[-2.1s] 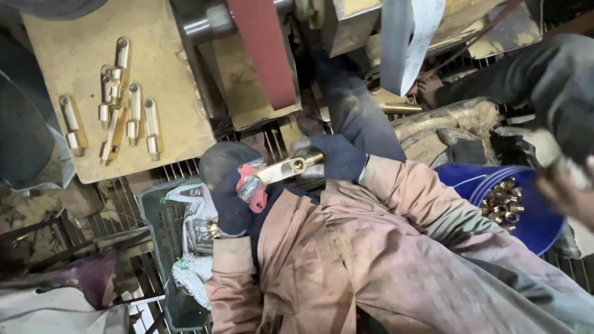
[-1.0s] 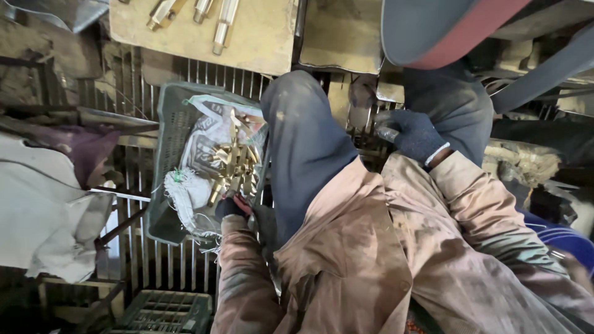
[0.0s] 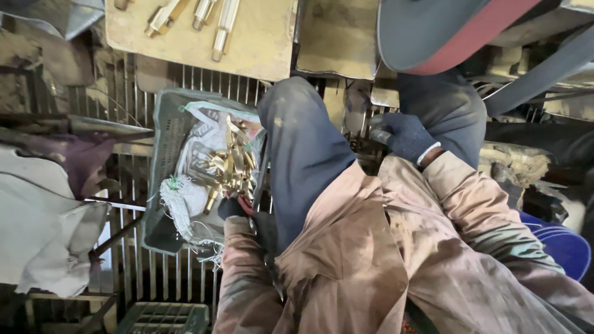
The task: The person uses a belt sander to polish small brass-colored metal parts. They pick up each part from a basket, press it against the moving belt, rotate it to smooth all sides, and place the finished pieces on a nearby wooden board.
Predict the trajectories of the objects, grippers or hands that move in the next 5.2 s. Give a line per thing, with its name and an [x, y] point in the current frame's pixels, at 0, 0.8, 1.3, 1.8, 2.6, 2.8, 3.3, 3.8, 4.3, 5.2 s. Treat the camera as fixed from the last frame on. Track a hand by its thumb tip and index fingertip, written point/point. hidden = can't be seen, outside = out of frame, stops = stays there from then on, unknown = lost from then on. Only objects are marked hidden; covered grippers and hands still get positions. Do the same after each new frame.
left hand: [233, 189]/[235, 192] [264, 139]/[257, 125] [291, 127]/[288, 109] [293, 116]/[291, 97] [288, 115]/[283, 88] [289, 110]/[285, 87] [288, 109]/[283, 87] [286, 109]/[280, 87] [285, 113]/[281, 87] [279, 116]/[272, 90]
right hand: [375, 135]/[372, 124] [370, 129]/[368, 121] [365, 125]/[362, 115] [364, 121]/[360, 119] [365, 123]/[364, 116] [364, 123]/[362, 119] [366, 123]/[361, 117] [365, 123]/[362, 119] [366, 123]/[363, 122] [365, 123]/[369, 117]

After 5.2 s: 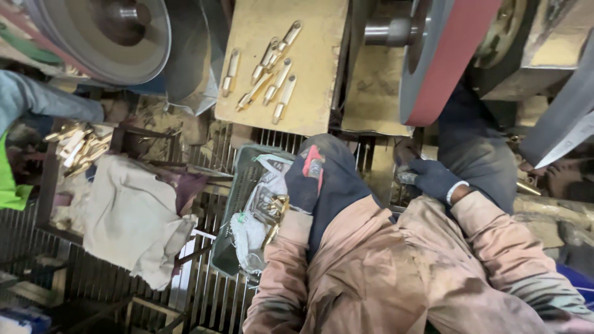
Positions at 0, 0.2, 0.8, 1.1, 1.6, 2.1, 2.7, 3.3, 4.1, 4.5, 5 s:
brass faucet spout: [230, 72] [230, 72] [230, 72] [230, 72] [230, 72] [237, 70] [256, 65] [253, 73] stops
brass faucet spout: [289, 38] [289, 38] [289, 38] [289, 38] [289, 38] [289, 38] [289, 38] [291, 40] [296, 122] [384, 174] [414, 173]
left hand: [318, 166]/[313, 147] [307, 164]/[307, 157] [250, 136]/[248, 132] [237, 120]/[231, 111] [222, 97]/[219, 95] [228, 94]/[228, 87] [243, 77]/[241, 68] [278, 49]/[275, 51] [274, 146]/[279, 132] [345, 194]/[355, 182] [366, 174]/[382, 187]
right hand: [402, 177]/[408, 173] [402, 178]/[406, 174] [403, 182]/[403, 176] [401, 184]/[402, 178] [403, 184]/[403, 180] [403, 185]/[400, 181] [402, 185]/[402, 181] [400, 183]/[398, 179] [399, 177]/[397, 171] [392, 197]/[381, 183] [407, 194]/[405, 180]

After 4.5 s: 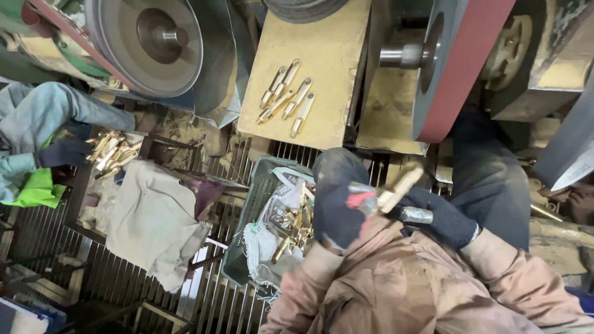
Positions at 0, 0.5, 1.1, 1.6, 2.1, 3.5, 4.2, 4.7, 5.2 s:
brass faucet spout: [399, 188] [429, 190] [415, 208] [416, 207] [417, 193] [417, 159] [413, 173] [408, 176] [402, 182]
left hand: [360, 207]/[370, 196] [381, 190]/[397, 203] [378, 199]/[385, 199] [384, 211]/[386, 200] [379, 193]/[387, 186] [376, 160]/[376, 145] [381, 178]/[387, 167] [373, 177]/[377, 162] [373, 185]/[376, 162]
right hand: [407, 213]/[396, 199] [422, 211]/[420, 197] [430, 225]/[433, 201] [430, 225]/[430, 199] [433, 209]/[433, 185] [432, 161]/[431, 153] [435, 188]/[437, 165] [431, 195]/[431, 170] [424, 209]/[419, 183]

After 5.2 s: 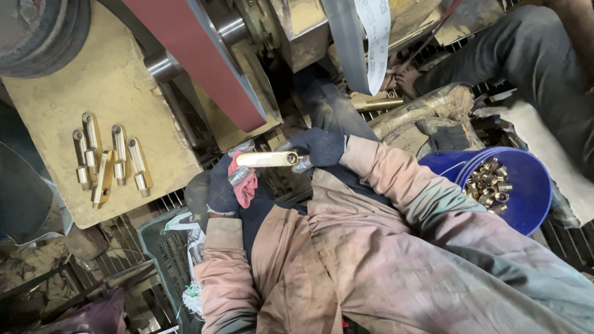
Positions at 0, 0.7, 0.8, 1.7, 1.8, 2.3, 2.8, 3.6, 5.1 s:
brass faucet spout: [267, 160] [274, 168] [274, 168] [271, 153] [271, 151] [269, 147] [267, 145] [270, 146] [274, 147]
left hand: [253, 174]/[242, 152] [257, 162]/[254, 143] [259, 163]/[255, 143] [260, 149]/[263, 141] [261, 147]/[265, 152] [252, 132]/[259, 132] [256, 135]/[263, 136] [257, 138]/[265, 137] [260, 136]/[269, 133]
right hand: [296, 173]/[279, 153] [292, 194]/[273, 186] [292, 193]/[274, 183] [281, 163]/[267, 163] [282, 157]/[269, 161] [267, 142]/[266, 147] [264, 137]/[261, 145] [266, 142]/[257, 146] [268, 142]/[260, 146]

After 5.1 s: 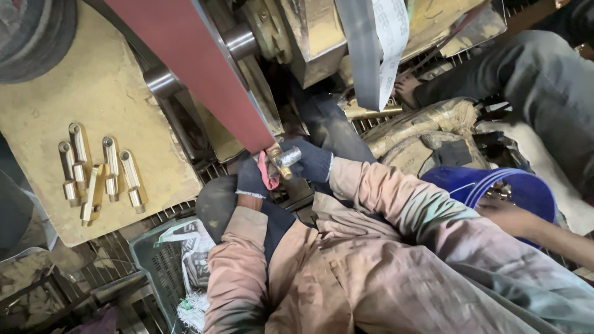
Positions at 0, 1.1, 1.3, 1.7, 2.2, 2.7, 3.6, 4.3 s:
brass faucet spout: [278, 160] [271, 163] [271, 160] [271, 165] [271, 164] [290, 188] [287, 188] [281, 166]
left hand: [261, 146]/[270, 143] [259, 144]/[268, 145] [261, 140]/[274, 150] [269, 157]/[265, 144] [269, 164]/[266, 151] [272, 194]/[269, 180] [274, 190]/[273, 177] [268, 165]/[267, 150]
right hand: [275, 159]/[266, 163] [271, 150]/[265, 152] [270, 150]/[264, 154] [267, 158]/[264, 163] [276, 167]/[267, 172] [318, 209]/[297, 207] [294, 201]/[278, 201] [287, 181]/[275, 184]

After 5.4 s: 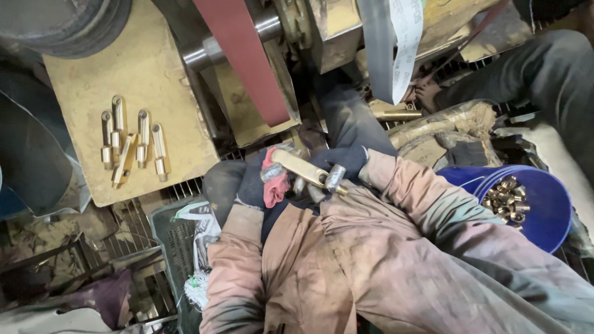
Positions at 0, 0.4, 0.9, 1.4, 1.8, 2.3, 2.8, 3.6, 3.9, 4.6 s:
brass faucet spout: [302, 168] [298, 175] [298, 175] [293, 175] [290, 171] [287, 170] [285, 170] [287, 170] [263, 178] [197, 272]
left hand: [284, 168]/[287, 159] [286, 178]/[287, 166] [280, 170]/[280, 161] [277, 165]/[276, 157] [274, 165]/[274, 159] [272, 166]/[272, 161] [270, 166]/[271, 163] [266, 164]/[267, 163] [237, 179]/[238, 178] [187, 286]/[198, 287]
right hand: [292, 186]/[279, 182] [309, 194]/[296, 185] [309, 190]/[295, 187] [315, 192]/[289, 182] [305, 180]/[287, 176] [303, 191]/[278, 172] [310, 193]/[285, 167] [310, 190]/[288, 172] [304, 168]/[286, 158] [306, 171]/[292, 166]

